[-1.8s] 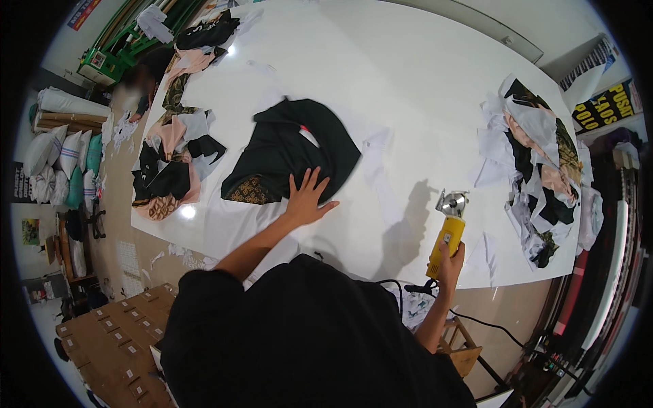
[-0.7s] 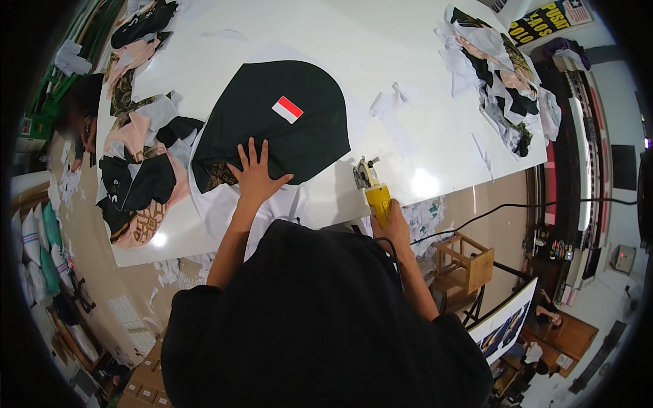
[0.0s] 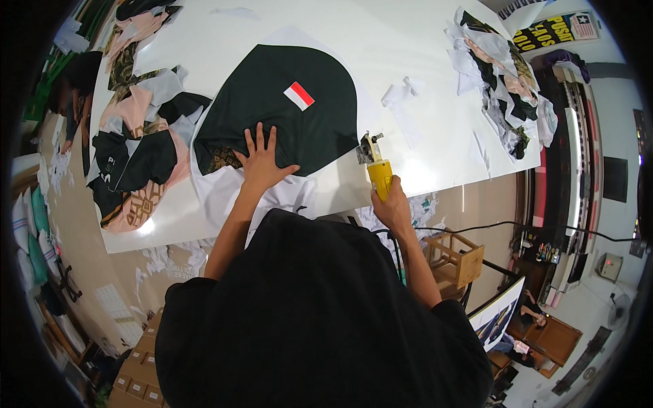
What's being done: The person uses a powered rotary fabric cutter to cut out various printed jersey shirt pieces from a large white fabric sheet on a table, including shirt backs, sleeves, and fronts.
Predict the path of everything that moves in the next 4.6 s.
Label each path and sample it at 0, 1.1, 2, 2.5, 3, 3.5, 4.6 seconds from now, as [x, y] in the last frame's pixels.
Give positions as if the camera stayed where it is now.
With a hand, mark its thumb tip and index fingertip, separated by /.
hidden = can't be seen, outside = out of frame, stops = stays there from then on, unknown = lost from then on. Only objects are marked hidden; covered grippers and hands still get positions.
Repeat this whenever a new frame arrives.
yellow rotary fabric cutter: [379, 171] [375, 131] [373, 91] [365, 73] [354, 58] [338, 46] [302, 38]
left hand: [295, 170]/[272, 127] [295, 170]/[273, 127] [307, 159]/[274, 129] [338, 156]/[313, 135] stops
right hand: [375, 190]/[391, 179] [369, 150]/[385, 143] [374, 110]/[387, 98] [371, 90]/[381, 77] [364, 74]/[369, 59] [353, 60]/[354, 45] [321, 46]/[317, 31]

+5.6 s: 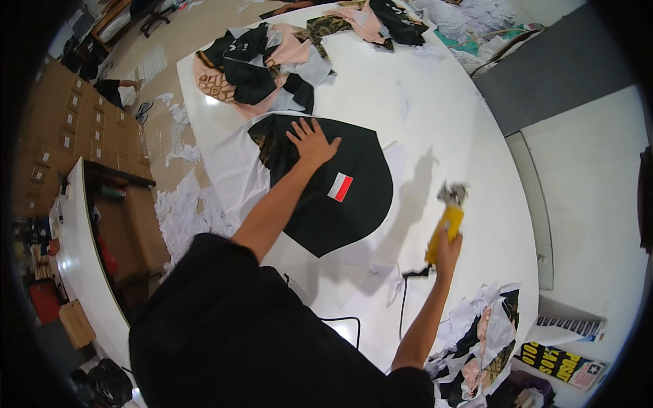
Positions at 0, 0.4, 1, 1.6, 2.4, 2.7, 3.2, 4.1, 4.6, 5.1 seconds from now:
yellow rotary fabric cutter: [449, 222] [445, 336] [411, 345] [348, 289] [332, 266] [336, 264] [352, 259] [407, 250] [440, 238] [421, 258]
dark green sleeve piece with flag: [326, 182] [379, 230] [402, 207] [373, 193] [363, 194] [362, 193] [362, 194] [362, 193] [363, 193] [330, 174]
left hand: [343, 146]/[319, 121] [369, 288]/[401, 281] [411, 192]/[421, 165] [312, 223]/[349, 196] [301, 226]/[341, 200] [302, 226]/[341, 201] [303, 227]/[341, 202] [301, 229]/[339, 202] [295, 226]/[334, 200] [294, 205]/[315, 174]
right hand: [443, 228]/[446, 232] [440, 336]/[439, 339] [404, 348]/[403, 350] [333, 290]/[343, 302] [313, 264]/[323, 279] [317, 261]/[327, 276] [335, 257]/[344, 274] [391, 245]/[401, 263] [426, 235]/[437, 251] [423, 260]/[417, 263]

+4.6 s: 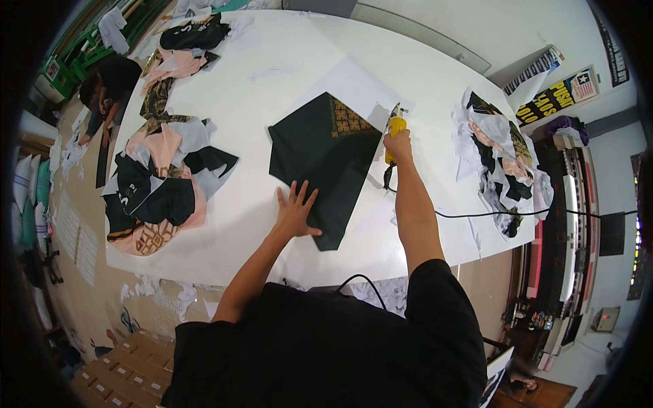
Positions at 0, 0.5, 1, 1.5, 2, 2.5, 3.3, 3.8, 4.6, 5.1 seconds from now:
yellow rotary fabric cutter: [396, 125] [402, 150] [396, 208] [379, 219] [376, 212] [373, 203] [358, 177] [349, 160] [319, 98] [428, 161]
dark green sleeve piece with flag: [323, 163] [291, 181] [279, 185] [280, 181] [281, 181] [282, 182] [281, 182] [281, 182] [284, 179] [320, 172]
left hand: [317, 236]/[315, 191] [300, 227]/[283, 194] [268, 247]/[251, 199] [276, 248]/[257, 201] unknown
right hand: [387, 135]/[403, 134] [405, 150]/[403, 156] [400, 229]/[403, 211] [384, 244]/[391, 223] [379, 234]/[390, 214] [377, 226]/[386, 208] [364, 199]/[373, 182] [355, 182]/[365, 167] [326, 118]/[336, 108] [422, 174]/[427, 169]

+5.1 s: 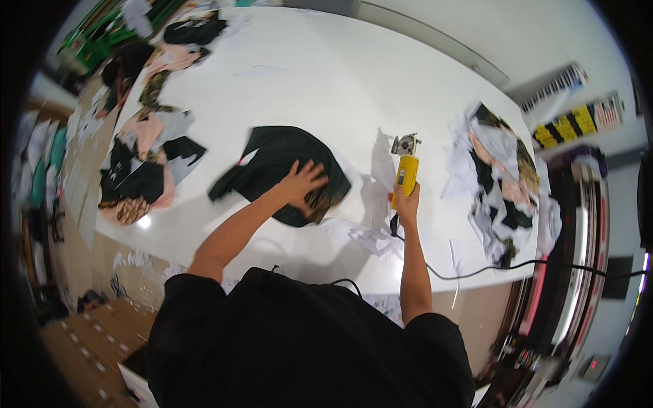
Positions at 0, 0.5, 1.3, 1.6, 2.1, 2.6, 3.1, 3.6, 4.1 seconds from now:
yellow rotary fabric cutter: [406, 171] [436, 208] [374, 244] [362, 241] [325, 286] [312, 279] [312, 274] [314, 250] [312, 221]
dark green sleeve piece with flag: [284, 171] [308, 180] [265, 190] [263, 168] [252, 179] hidden hidden hidden [250, 177]
left hand: [309, 211]/[319, 175] [317, 164]/[303, 133] [281, 156]/[265, 129] [285, 180]/[271, 148] [252, 250]/[241, 203] unknown
right hand: [396, 184]/[406, 180] [422, 221]/[432, 218] [358, 262]/[371, 256] [348, 263]/[365, 255] [319, 310]/[339, 297] [304, 302]/[326, 291] [303, 296]/[323, 287] [304, 273]/[325, 264] [305, 243]/[324, 235]

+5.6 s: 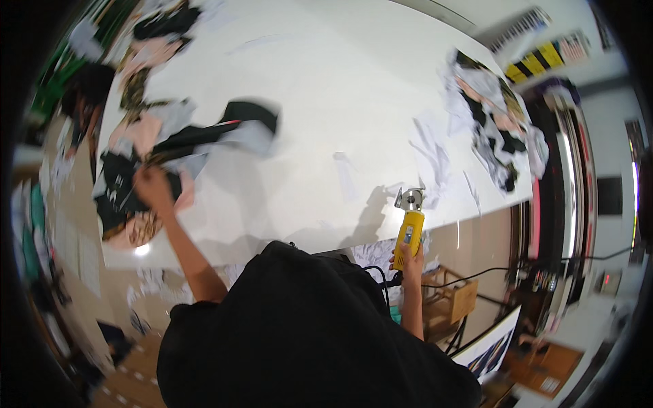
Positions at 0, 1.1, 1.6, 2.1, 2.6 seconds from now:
yellow rotary fabric cutter: [410, 228] [403, 173] [436, 172] [447, 271] [458, 197]
dark green sleeve piece with flag: [209, 135] [163, 163] stops
bunch of white fabric offcuts: [432, 158] [432, 158] [418, 172] [437, 231] [449, 243]
left hand: [159, 166]/[155, 164] [297, 154]/[296, 143] [255, 182]/[237, 177] [294, 166]/[289, 155] [364, 149]/[363, 139]
right hand: [402, 243]/[406, 240] [404, 195]/[405, 186] [427, 182]/[432, 185] [442, 266]/[441, 270] [452, 204]/[450, 206]

